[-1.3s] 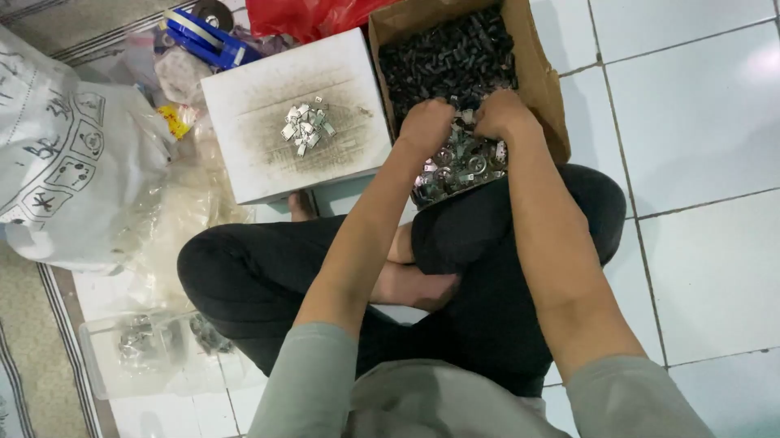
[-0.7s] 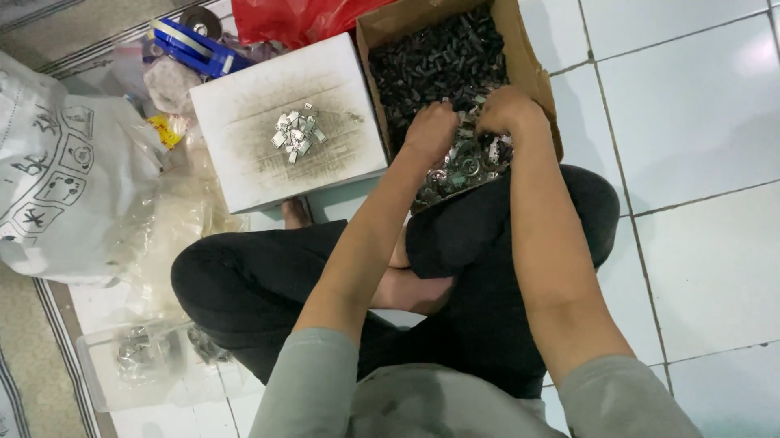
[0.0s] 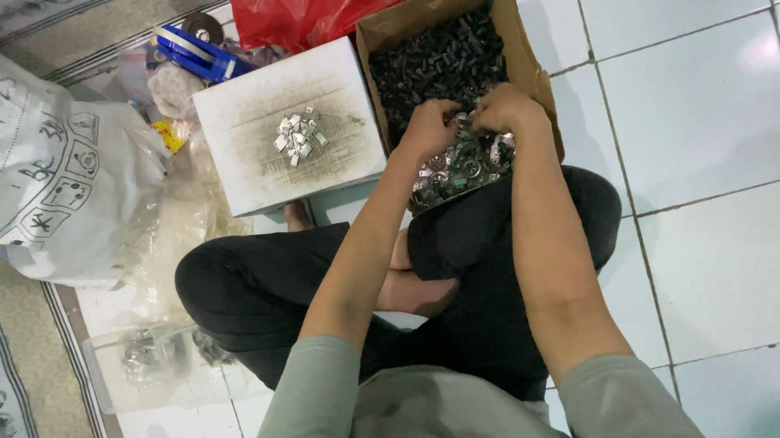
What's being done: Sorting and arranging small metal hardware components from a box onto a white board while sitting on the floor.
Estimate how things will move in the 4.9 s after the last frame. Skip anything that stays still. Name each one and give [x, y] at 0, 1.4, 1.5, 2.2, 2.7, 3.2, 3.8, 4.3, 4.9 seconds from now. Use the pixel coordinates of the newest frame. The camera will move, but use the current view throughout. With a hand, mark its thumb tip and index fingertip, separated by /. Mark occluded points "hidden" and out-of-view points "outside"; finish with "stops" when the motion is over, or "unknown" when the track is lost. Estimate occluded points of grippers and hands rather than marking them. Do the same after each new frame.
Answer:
bunch of silver metal clips: [464, 120] [451, 109] [452, 109] [306, 130] [293, 124] hidden hidden hidden hidden
left hand: [452, 124]/[459, 110] [448, 110]/[446, 102] [449, 112]/[445, 101] [290, 139]/[295, 124] [281, 143]/[285, 130] [264, 157]/[253, 140] [316, 197]/[314, 187] [344, 192]/[346, 174] [343, 184]/[347, 172]
right hand: [478, 124]/[479, 119] [460, 102]/[464, 100] [457, 103]/[464, 99] [319, 132]/[315, 121] [312, 129]/[298, 110] [337, 137]/[335, 116] [347, 168]/[335, 150] [448, 122]/[448, 109] [446, 126]/[448, 121]

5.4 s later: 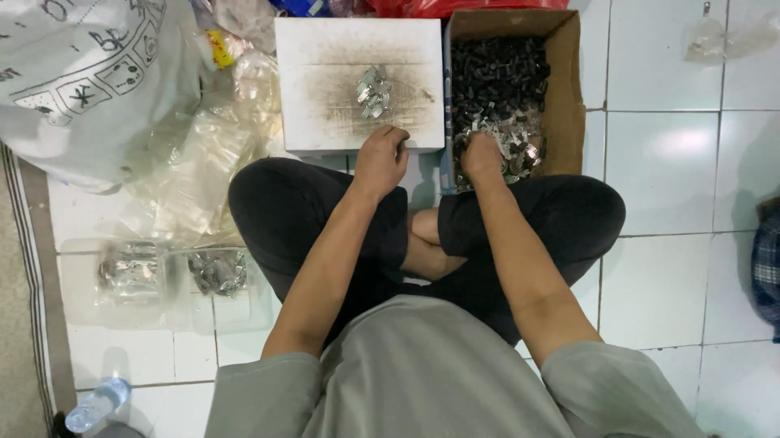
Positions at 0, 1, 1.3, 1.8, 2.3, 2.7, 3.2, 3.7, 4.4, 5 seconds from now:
small silver metal clip: hidden [483, 136] [495, 128] [480, 125] [388, 96] hidden hidden hidden hidden hidden
left hand: [402, 148]/[407, 137] [427, 135]/[435, 123] [488, 130]/[490, 124] [479, 123]/[478, 118] [381, 102]/[382, 93] [349, 105]/[349, 95] [331, 85]/[330, 78] [215, 87]/[203, 95] [227, 84]/[227, 94] [243, 98]/[241, 96]
right hand: [470, 150]/[470, 146] [476, 136]/[477, 132] [495, 132]/[495, 135] [482, 132]/[482, 125] [403, 94]/[400, 89] [393, 104]/[393, 86] [384, 95]/[386, 75] [397, 94]/[399, 77] [401, 92]/[402, 76] [407, 99]/[407, 87]

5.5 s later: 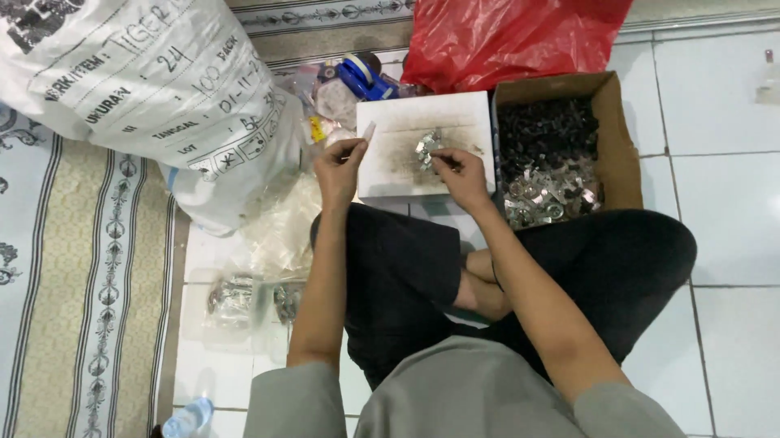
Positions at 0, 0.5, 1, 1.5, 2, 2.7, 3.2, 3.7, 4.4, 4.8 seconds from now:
small clear plastic bag: [363, 137] [440, 183] [441, 195] [444, 179] [420, 171] [413, 167] [388, 160] [391, 159] [396, 162] [402, 162]
pile of silver metal clips: [430, 150] [430, 150] [430, 150] [430, 150] [430, 150] [430, 150] [430, 150] [430, 150] [430, 150] [416, 143]
left hand: [365, 145]/[361, 141] [435, 179]/[433, 178] [432, 192]/[432, 187] [450, 191]/[446, 162] [435, 180]/[422, 153] [434, 176]/[415, 143] [408, 163]/[388, 136] [404, 165]/[386, 139] [409, 171]/[390, 144] [408, 174]/[395, 145]
right hand: [434, 162]/[433, 155] [453, 180]/[448, 182] [447, 195]/[448, 188] [457, 174]/[459, 155] [436, 164]/[437, 136] [427, 155]/[423, 135] [429, 134]/[432, 122] [417, 167]/[422, 147] [429, 153]/[429, 152] [423, 144]/[424, 132]

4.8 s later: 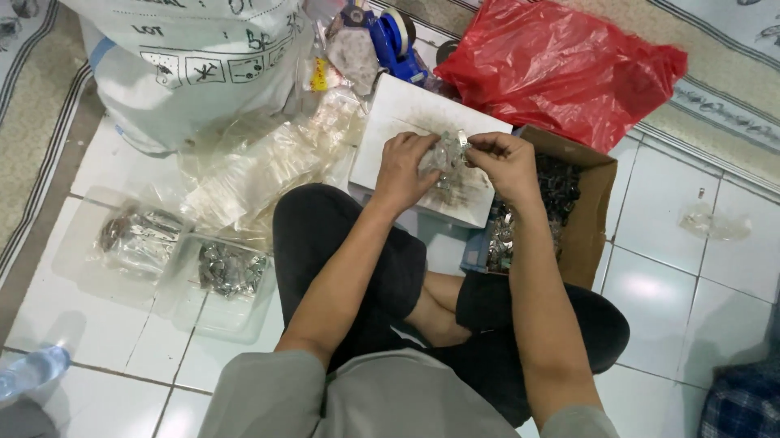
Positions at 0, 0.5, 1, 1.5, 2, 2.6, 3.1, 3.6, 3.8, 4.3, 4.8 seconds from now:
small clear plastic bag: [436, 158] [438, 161] [437, 161] [434, 151] [422, 144] [426, 150] [431, 153] [426, 159] [425, 159] [430, 155] [412, 136]
pile of silver metal clips: [458, 146] [451, 158] [450, 167] [449, 175] [447, 163] [444, 151] [455, 133] [437, 141] [438, 144] [437, 141] [440, 153]
left hand: [435, 174]/[440, 138] [440, 174]/[445, 139] [442, 173]/[445, 139] [441, 165]/[437, 129] [431, 157]/[422, 121] [430, 167]/[426, 130] [431, 170]/[431, 134] [435, 173]/[431, 138] [438, 170]/[433, 139] [436, 173]/[432, 137] [424, 146]/[409, 115]
right hand: [469, 153]/[474, 140] [460, 167]/[453, 153] [453, 157]/[449, 146] [471, 153]/[476, 142] [428, 161]/[434, 146] [455, 153]/[452, 137] [462, 135]/[477, 119] [439, 149]/[452, 135] [436, 153]/[450, 140] [447, 155]/[452, 142] [434, 179]/[450, 160]

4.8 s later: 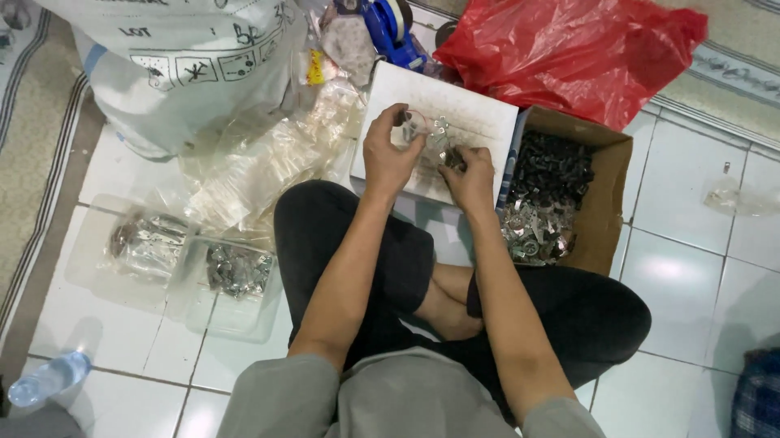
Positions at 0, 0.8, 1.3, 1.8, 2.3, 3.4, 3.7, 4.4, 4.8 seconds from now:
small clear plastic bag: [411, 128] [429, 139] [433, 146] [434, 146] [415, 126] [422, 132] stops
pile of silver metal clips: [444, 144] [453, 140] [442, 129] [438, 129] [451, 137] [445, 150] stops
left hand: [424, 137]/[407, 106] [434, 155]/[428, 119] [438, 162]/[437, 125] [443, 163]/[438, 126] [428, 135]/[412, 104] [432, 143]/[419, 113] stops
right hand: [438, 171]/[454, 150] [471, 148]/[473, 137] [456, 147]/[452, 134] [454, 142]/[447, 125] [438, 154]/[469, 120] [448, 160]/[442, 147] [451, 156]/[446, 136] [461, 165]/[456, 153] [460, 163]/[460, 140]

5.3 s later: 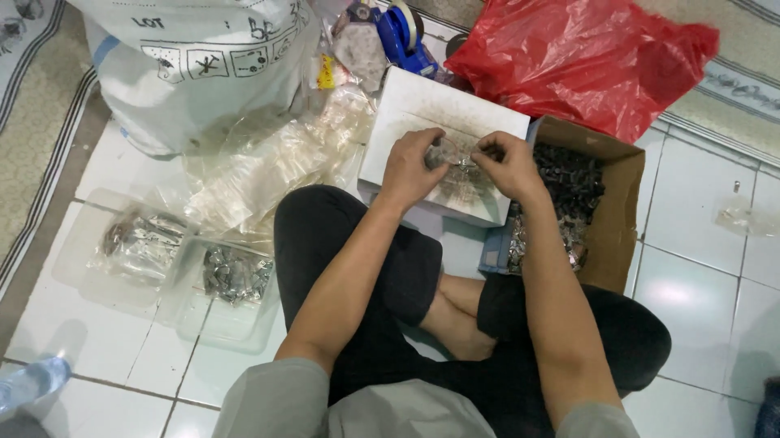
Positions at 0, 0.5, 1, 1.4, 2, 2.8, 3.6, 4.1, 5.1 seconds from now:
small clear plastic bag: [439, 153] [441, 158] [415, 132] [423, 139] [433, 150] [437, 153] [435, 153] [438, 155] [433, 145]
pile of silver metal clips: [464, 162] [449, 148] [451, 154] [453, 158] [455, 163] [446, 142] [457, 169] hidden hidden
left hand: [445, 168]/[442, 135] [447, 171]/[448, 136] [430, 141]/[411, 111] [435, 152]/[423, 122] [443, 160]/[434, 129] [443, 169]/[442, 133] [443, 166]/[437, 134] [443, 170]/[441, 134] [443, 155]/[430, 123]
right hand: [477, 160]/[480, 149] [456, 157]/[456, 144] [434, 162]/[435, 145] [446, 144]/[450, 142] [448, 172]/[453, 154] [446, 153]/[452, 139] [456, 178]/[462, 166] [472, 160]/[477, 150] [452, 170]/[462, 151]

